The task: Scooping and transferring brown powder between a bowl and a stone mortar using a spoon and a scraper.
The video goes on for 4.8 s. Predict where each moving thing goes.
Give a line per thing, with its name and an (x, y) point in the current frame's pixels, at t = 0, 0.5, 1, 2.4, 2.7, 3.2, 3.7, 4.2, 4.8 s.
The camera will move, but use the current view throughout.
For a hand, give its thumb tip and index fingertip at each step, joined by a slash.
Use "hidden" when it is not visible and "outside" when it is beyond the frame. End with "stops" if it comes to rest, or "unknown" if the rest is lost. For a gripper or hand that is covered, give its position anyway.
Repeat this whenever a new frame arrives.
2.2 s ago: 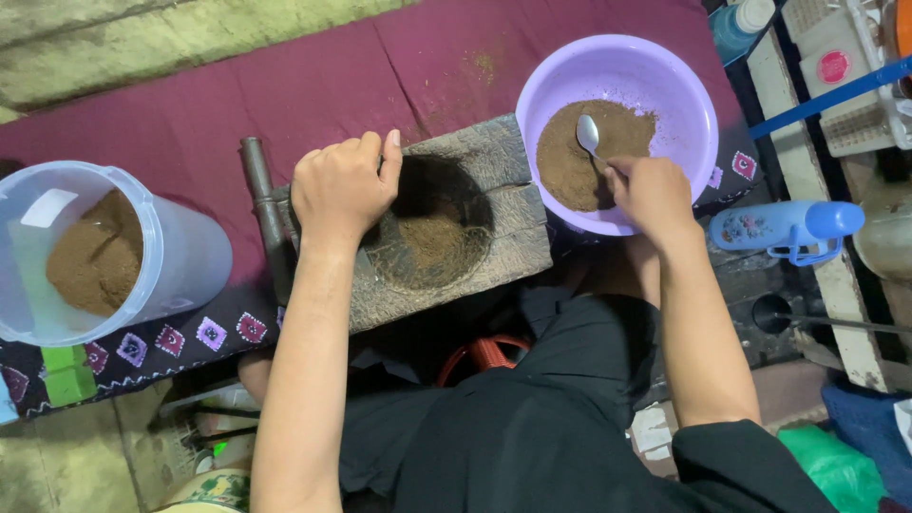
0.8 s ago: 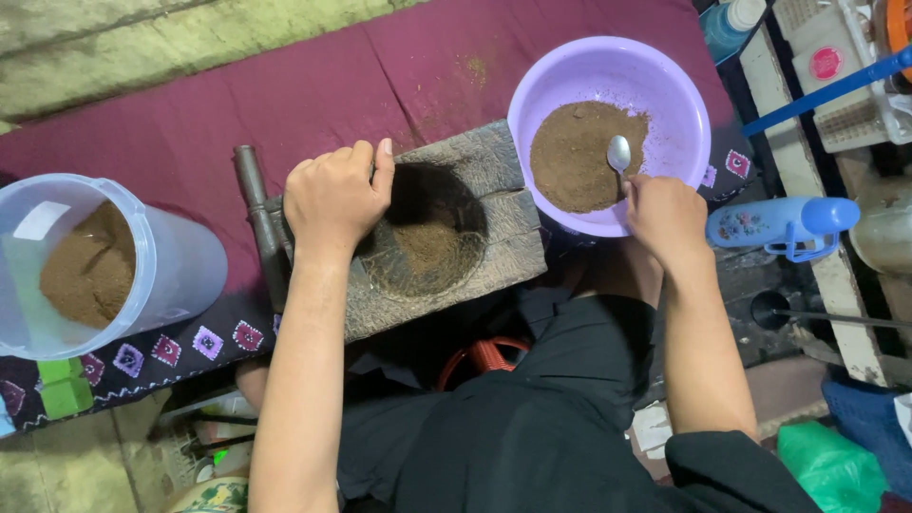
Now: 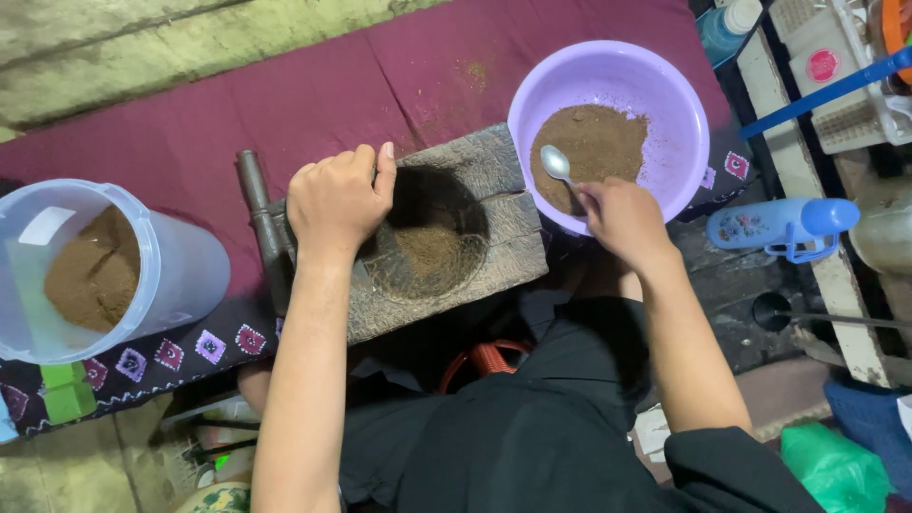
metal spoon: (570, 182) (579, 169) (632, 160) (570, 182) (610, 158) (604, 133) (601, 130) (589, 150) (584, 145)
right hand: (584, 202)/(582, 196) (593, 189)/(589, 183) (638, 173)/(643, 183) (581, 194)/(576, 190) (621, 168)/(617, 164) (611, 145)/(610, 144) (604, 147)/(605, 145) (609, 163)/(605, 160) (598, 169)/(592, 159)

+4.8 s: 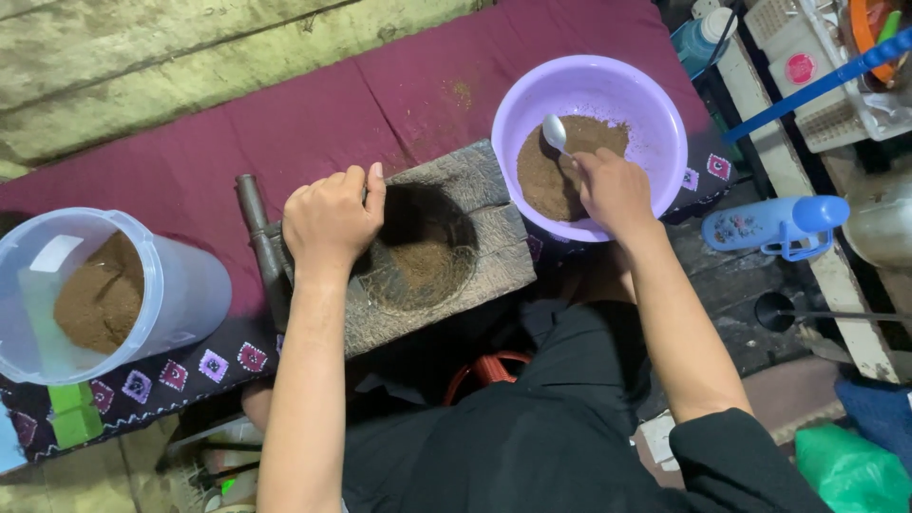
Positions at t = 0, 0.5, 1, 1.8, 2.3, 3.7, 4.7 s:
metal spoon: (567, 154) (603, 150) (507, 216) (403, 247) (392, 212) (423, 232) (443, 264)
left hand: (375, 174)/(356, 202) (378, 172)/(358, 199) (378, 170)/(358, 196) (375, 165)/(354, 188) (374, 161)/(352, 183) stops
right hand: (582, 177)/(575, 167) (635, 153)/(629, 153) (547, 211)/(556, 187) (397, 244)/(406, 245) (387, 206)/(387, 206) (404, 224)/(407, 220) (417, 247)/(393, 255)

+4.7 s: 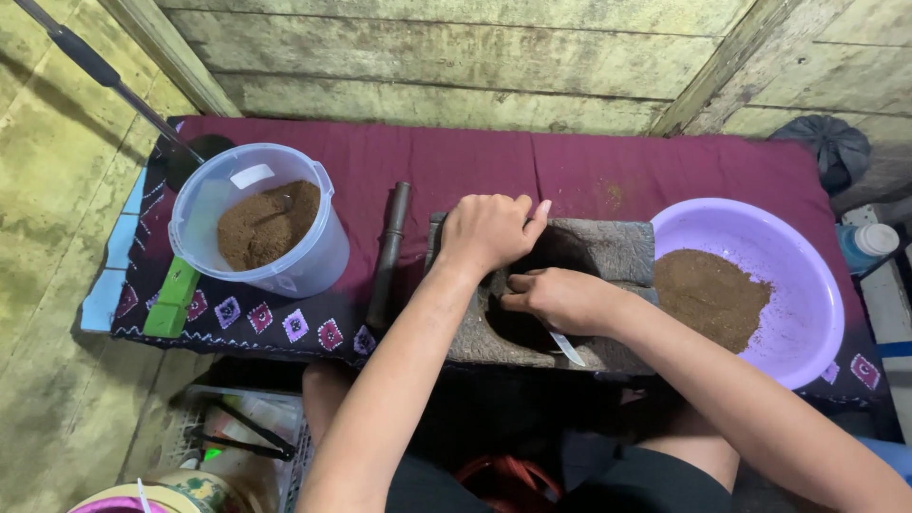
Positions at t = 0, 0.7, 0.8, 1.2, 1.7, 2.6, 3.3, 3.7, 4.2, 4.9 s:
metal spoon: (553, 333) (560, 322) (559, 328) (563, 333) (560, 349) (566, 330) (568, 327) (590, 344) (569, 348) (598, 311)
right hand: (536, 306)/(510, 303) (551, 293)/(531, 283) (554, 300)/(537, 286) (568, 312)/(559, 307) (548, 309)/(539, 308) (540, 297)/(549, 301) (534, 293)/(546, 300) (553, 323)/(539, 331) (571, 316)/(572, 315) (566, 295)/(582, 303)

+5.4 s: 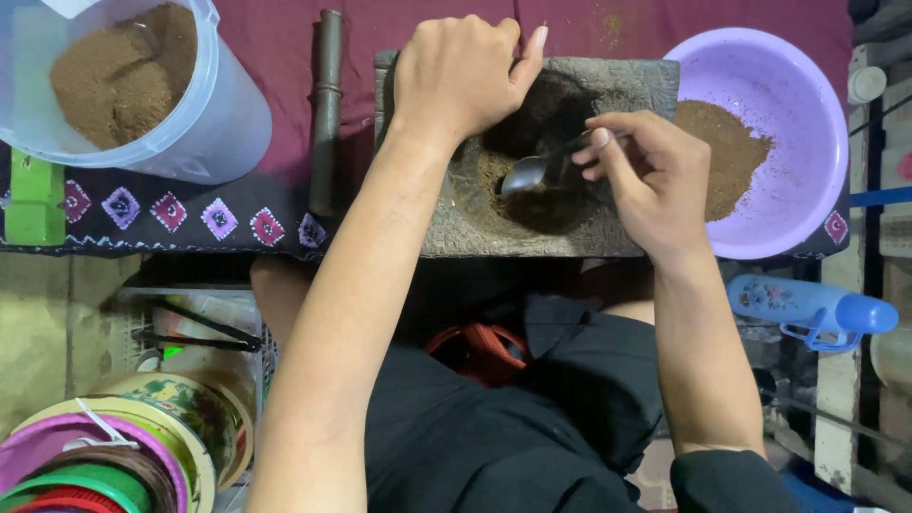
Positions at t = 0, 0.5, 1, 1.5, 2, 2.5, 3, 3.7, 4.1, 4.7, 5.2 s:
metal spoon: (559, 155) (565, 150) (572, 172) (562, 202) (538, 215) (577, 196) (606, 187) (601, 188) (603, 184) (798, 186) (834, 211)
left hand: (539, 32)/(494, 64) (541, 36)/(494, 66) (541, 38)/(494, 69) (544, 52)/(498, 64) (545, 48)/(495, 62) (543, 44)/(492, 71) (545, 43)/(493, 69) (563, 80)/(497, 77) (563, 85)/(496, 72) (557, 84)/(492, 74) (553, 79)/(487, 70)
right hand: (598, 129)/(586, 130) (589, 147)/(582, 147) (590, 183)/(588, 184) (575, 200)/(574, 208) (535, 209)/(539, 219) (598, 195)/(586, 207) (638, 177)/(622, 196) (656, 171)/(634, 183) (658, 171)/(635, 178) (864, 199)/(838, 203) (820, 242)/(818, 240)

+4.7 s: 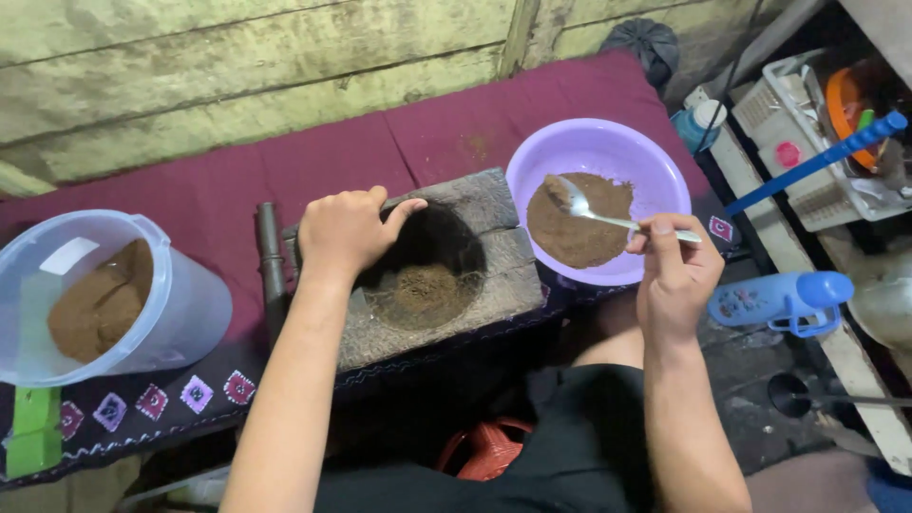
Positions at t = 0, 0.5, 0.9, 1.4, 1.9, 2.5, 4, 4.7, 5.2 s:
metal spoon: (616, 222) (663, 228) (634, 236) (596, 253) (586, 240) (600, 247) (504, 239) (434, 280) (433, 263)
left hand: (419, 209)/(375, 216) (417, 205)/(372, 213) (417, 205)/(372, 215) (419, 205)/(372, 214) (422, 206)/(375, 216) (420, 211)/(372, 217) (405, 199)/(372, 212) stops
right hand: (659, 217)/(648, 225) (666, 254)/(665, 253) (625, 257)/(630, 245) (597, 265)/(593, 267) (585, 251)/(577, 249) (602, 253)/(597, 252) (539, 272)/(525, 258) (454, 297)/(449, 297) (444, 263)/(442, 259)

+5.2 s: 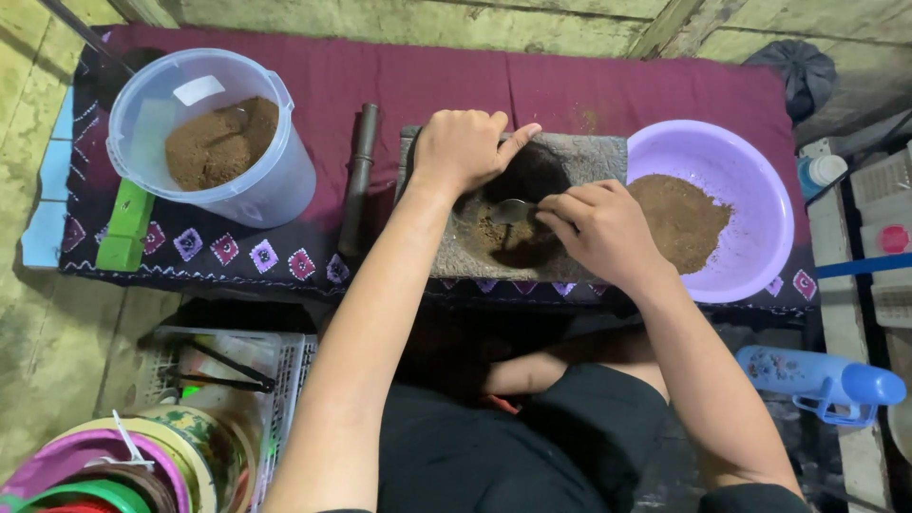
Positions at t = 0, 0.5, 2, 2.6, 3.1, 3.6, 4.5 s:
metal spoon: (533, 211) (525, 201) (546, 223) (544, 240) (529, 254) (553, 240) (764, 269)
right hand: (543, 214)/(543, 210) (538, 208)/(534, 207) (558, 226)/(552, 225) (554, 247)/(558, 255) (534, 253)/(528, 256) (575, 236)/(566, 250) (760, 292)/(758, 284)

